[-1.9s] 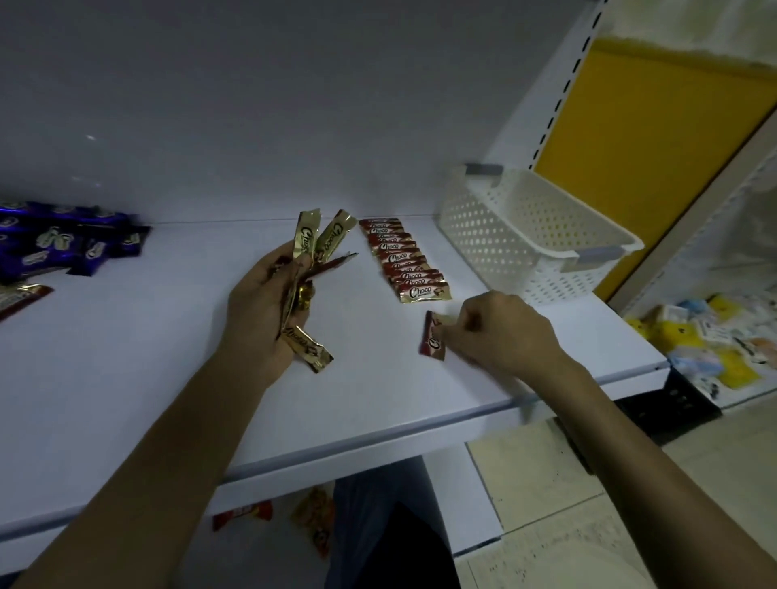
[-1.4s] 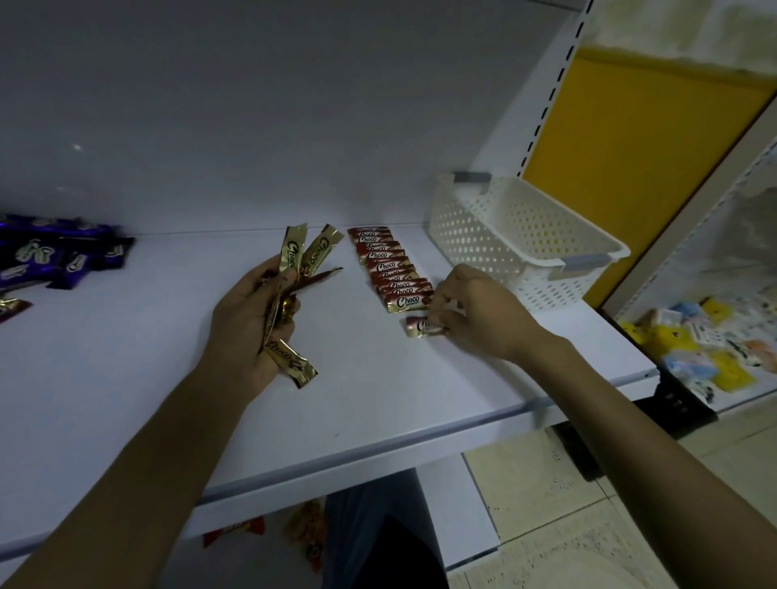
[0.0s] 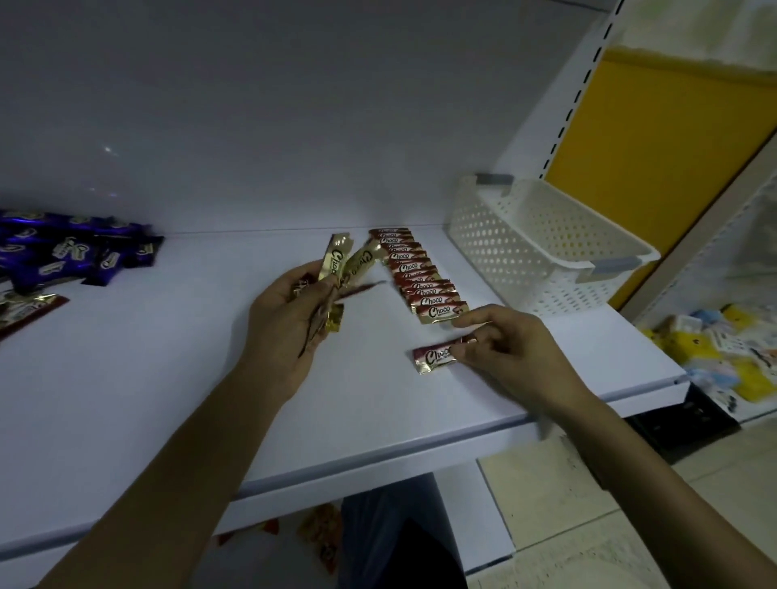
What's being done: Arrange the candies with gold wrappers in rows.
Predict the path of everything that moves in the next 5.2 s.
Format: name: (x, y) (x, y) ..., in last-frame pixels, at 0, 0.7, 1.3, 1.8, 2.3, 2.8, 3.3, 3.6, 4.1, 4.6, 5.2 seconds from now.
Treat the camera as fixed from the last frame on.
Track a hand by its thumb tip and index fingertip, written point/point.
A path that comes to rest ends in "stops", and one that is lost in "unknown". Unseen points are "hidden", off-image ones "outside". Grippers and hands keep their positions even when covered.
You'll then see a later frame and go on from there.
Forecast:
bunch of gold-wrapped candies: (330, 295) (352, 317) (344, 313) (344, 316) (345, 318) (349, 318) (351, 323) (360, 334) (352, 326) stops
gold and red Choco candy: (442, 355) (448, 317) (448, 317) (448, 317) (448, 317) (448, 317) hidden hidden hidden hidden hidden
gold and red Choco candy: (335, 259) (394, 296) (448, 304) (432, 367) (456, 327) (456, 327) (454, 326) (454, 328) stops
gold and red Choco candy: hidden hidden (364, 271) (361, 276) (365, 276) (370, 278) (377, 278) (388, 291) (433, 288) (490, 312) (459, 323)
left hand: (332, 281)/(337, 263) (363, 299)/(362, 280) (352, 292)/(352, 278) (354, 294)/(353, 276) (357, 292)/(357, 279) (359, 295)/(360, 279) (365, 300)/(366, 280) (382, 314)/(382, 293) (365, 299)/(365, 286) stops
right hand: (454, 348)/(451, 334) (429, 286)/(422, 288) (463, 291)/(451, 283) (450, 362)/(439, 340) (468, 322)/(468, 304) (470, 319)/(468, 298) (451, 313)/(452, 296) (390, 290)/(403, 298) (452, 293)/(456, 291) (492, 305)/(484, 297) (448, 330)/(450, 313)

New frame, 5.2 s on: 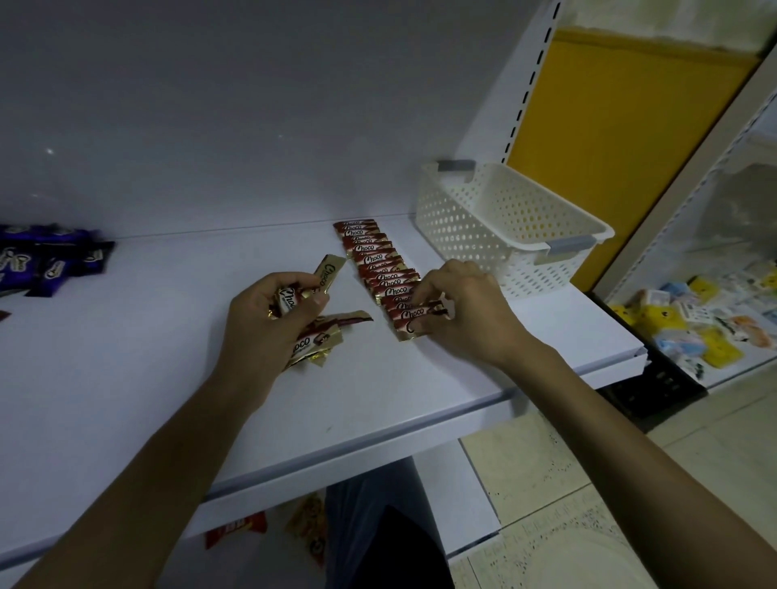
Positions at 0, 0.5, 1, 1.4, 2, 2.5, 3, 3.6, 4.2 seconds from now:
bunch of gold-wrapped candies: (306, 325) (305, 320) (301, 318) (302, 320) (303, 319) (277, 307) (294, 312) (314, 330) (316, 334)
gold and red Choco candy: (341, 321) (333, 315) (372, 361) (395, 369) (422, 337) (431, 338) (431, 338) (431, 338) hidden
gold and red Choco candy: hidden hidden hidden hidden hidden (310, 305) (386, 316) (437, 358) (429, 345)
gold and red Choco candy: (324, 274) (328, 259) (314, 266) (316, 270) (319, 268) (297, 247) (315, 263) (346, 283) (349, 285)
left hand: (322, 295)/(321, 279) (325, 289)/(323, 272) (315, 289)/(312, 273) (315, 291)/(312, 274) (317, 291)/(314, 275) (293, 273)/(295, 257) (311, 285)/(314, 272) (336, 304)/(337, 291) (338, 307)/(339, 292)
right hand: (411, 320)/(412, 303) (355, 307)/(345, 294) (385, 350)/(373, 341) (402, 370)/(394, 351) (435, 332)/(421, 316) (322, 315)/(317, 312) (392, 308)/(385, 308) (445, 353)/(440, 337) (440, 334)/(434, 326)

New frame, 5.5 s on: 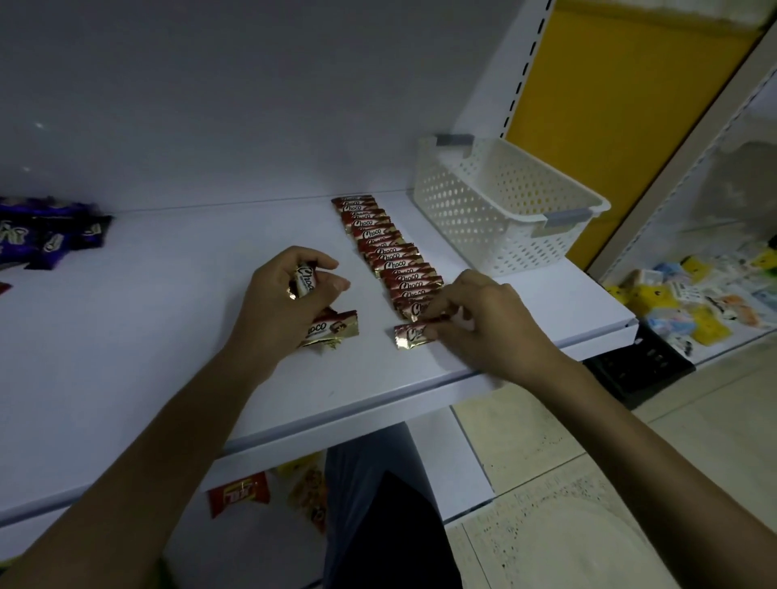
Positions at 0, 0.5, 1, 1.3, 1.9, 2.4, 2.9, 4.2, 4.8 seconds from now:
bunch of gold-wrapped candies: (318, 311) (322, 314) (297, 289) (281, 271) (292, 264) (311, 278) (321, 282) (308, 283) (305, 283)
gold and red Choco candy: (419, 333) (433, 321) (436, 318) (436, 318) (436, 318) (436, 318) hidden hidden hidden
gold and red Choco candy: (330, 327) (330, 328) (319, 299) (313, 248) (321, 234) (445, 339) (437, 328) (437, 328) hidden
gold and red Choco candy: hidden hidden hidden hidden (294, 251) (336, 274) (358, 273) (456, 344) hidden
gold and red Choco candy: hidden hidden hidden hidden hidden (291, 273) (307, 273) (296, 272) (290, 263)
left hand: (340, 275)/(336, 263) (342, 278)/(337, 264) (303, 251)/(301, 240) (284, 248)/(287, 236) (302, 266)/(296, 239) (319, 280)/(319, 249) (333, 280)/(334, 249) (326, 273)/(324, 250) (299, 253)/(316, 240)
right hand: (422, 329)/(424, 310) (436, 304)/(433, 291) (303, 319)/(314, 272) (294, 265)/(296, 237) (334, 239)/(330, 245) (453, 332)/(449, 324) (428, 294)/(434, 287) (446, 338)/(442, 327) (342, 291)/(347, 275)

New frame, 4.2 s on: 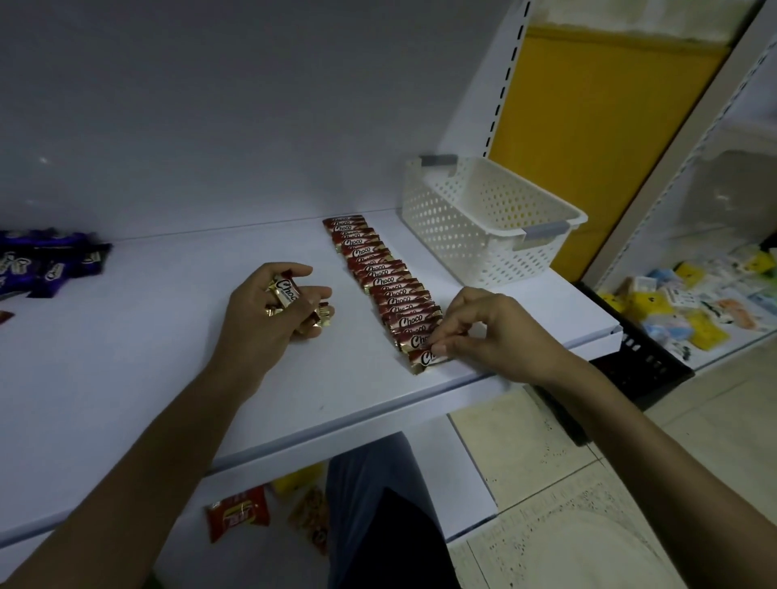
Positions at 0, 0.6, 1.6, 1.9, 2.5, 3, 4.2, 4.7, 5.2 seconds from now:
gold and red Choco candy: (432, 356) hidden (417, 351) (417, 351) (417, 351) (417, 351) (417, 351) (417, 351) hidden
gold and red Choco candy: hidden (306, 315) (429, 329) (437, 331) (395, 377) (393, 379) (421, 374) (426, 367) (436, 360)
gold and red Choco candy: (285, 291) (279, 284) (292, 284) (294, 284) (295, 284) (294, 285) (294, 283) (369, 339) (381, 335)
left hand: (314, 292)/(312, 270) (287, 274)/(304, 261) (303, 278)/(314, 272) (303, 278)/(315, 271) (305, 280)/(316, 270) (304, 281)/(315, 272) (304, 282)/(315, 275) (398, 357)/(379, 348) (410, 351)/(394, 355)
right hand: (431, 350)/(426, 341) (329, 308)/(334, 293) (441, 328)/(431, 320) (448, 328)/(444, 327) (402, 381)/(397, 352) (398, 383)/(393, 365) (431, 381)/(429, 365) (422, 371)/(421, 346) (431, 355)/(422, 315)

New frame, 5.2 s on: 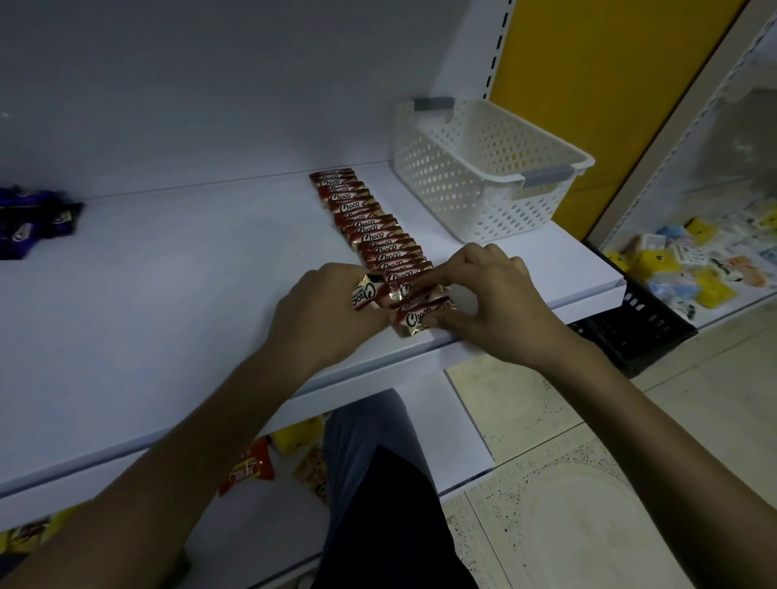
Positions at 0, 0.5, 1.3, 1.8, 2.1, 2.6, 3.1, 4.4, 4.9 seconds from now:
gold and red Choco candy: (367, 291) (371, 285) (372, 292) (366, 285) (311, 244) (385, 278) (428, 324) hidden hidden
left hand: (398, 308)/(381, 312) (403, 305)/(380, 309) (412, 324)/(388, 316) (411, 295)/(392, 304) (290, 201)/(340, 188) (369, 278)/(369, 272) (415, 314)/(374, 319) outside outside
right hand: (420, 312)/(412, 270) (433, 309)/(455, 292) (447, 278)/(447, 263) (458, 271)/(451, 261) (367, 246)/(366, 256) (412, 273)/(412, 268) (443, 304)/(458, 306) outside outside

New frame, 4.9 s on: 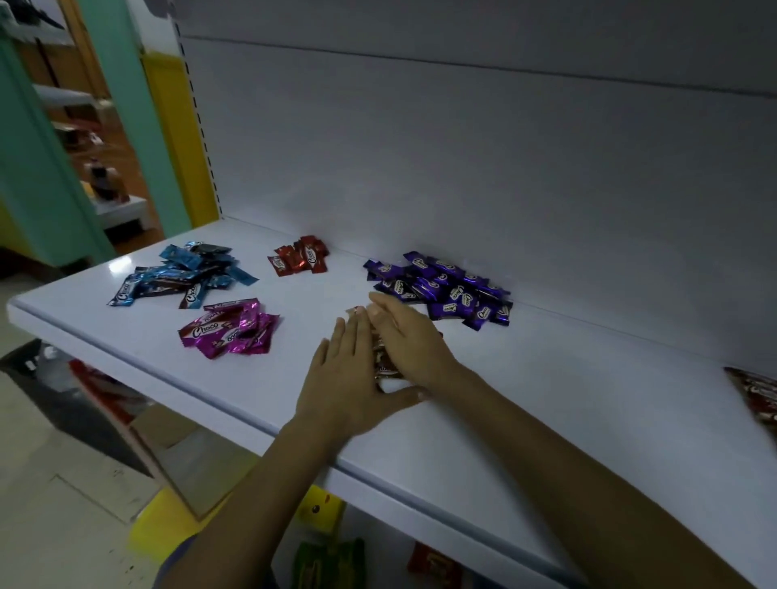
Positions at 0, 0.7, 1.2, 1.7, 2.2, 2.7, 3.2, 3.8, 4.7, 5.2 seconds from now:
pile of gold-wrapped candies: (384, 352) (393, 375) (384, 384) (384, 367) (354, 313) (567, 332) (674, 362) (691, 355) (625, 341) (632, 343)
gold and red Choco candy: hidden hidden hidden hidden (365, 370) (595, 404) (678, 363) (709, 359) (751, 363) (751, 363)
gold and red Choco candy: hidden hidden hidden hidden hidden hidden hidden hidden (633, 353) (611, 356)
left hand: (429, 395)/(369, 306) (421, 393)/(391, 341) (391, 419)/(379, 307) (408, 379)/(399, 349) (371, 297)/(364, 309) (564, 301)/(555, 323) (644, 339)/(626, 359) (653, 342)/(637, 357) (586, 324)/(588, 330) (591, 326)/(591, 333)
right hand: (372, 309)/(364, 298) (410, 334)/(398, 312) (404, 386)/(396, 362) (400, 369)/(392, 353) (364, 376)/(384, 351) (619, 404)/(607, 388) (632, 357)/(660, 364) (664, 345)/(683, 347) (636, 354)/(647, 347) (626, 353)/(612, 343)

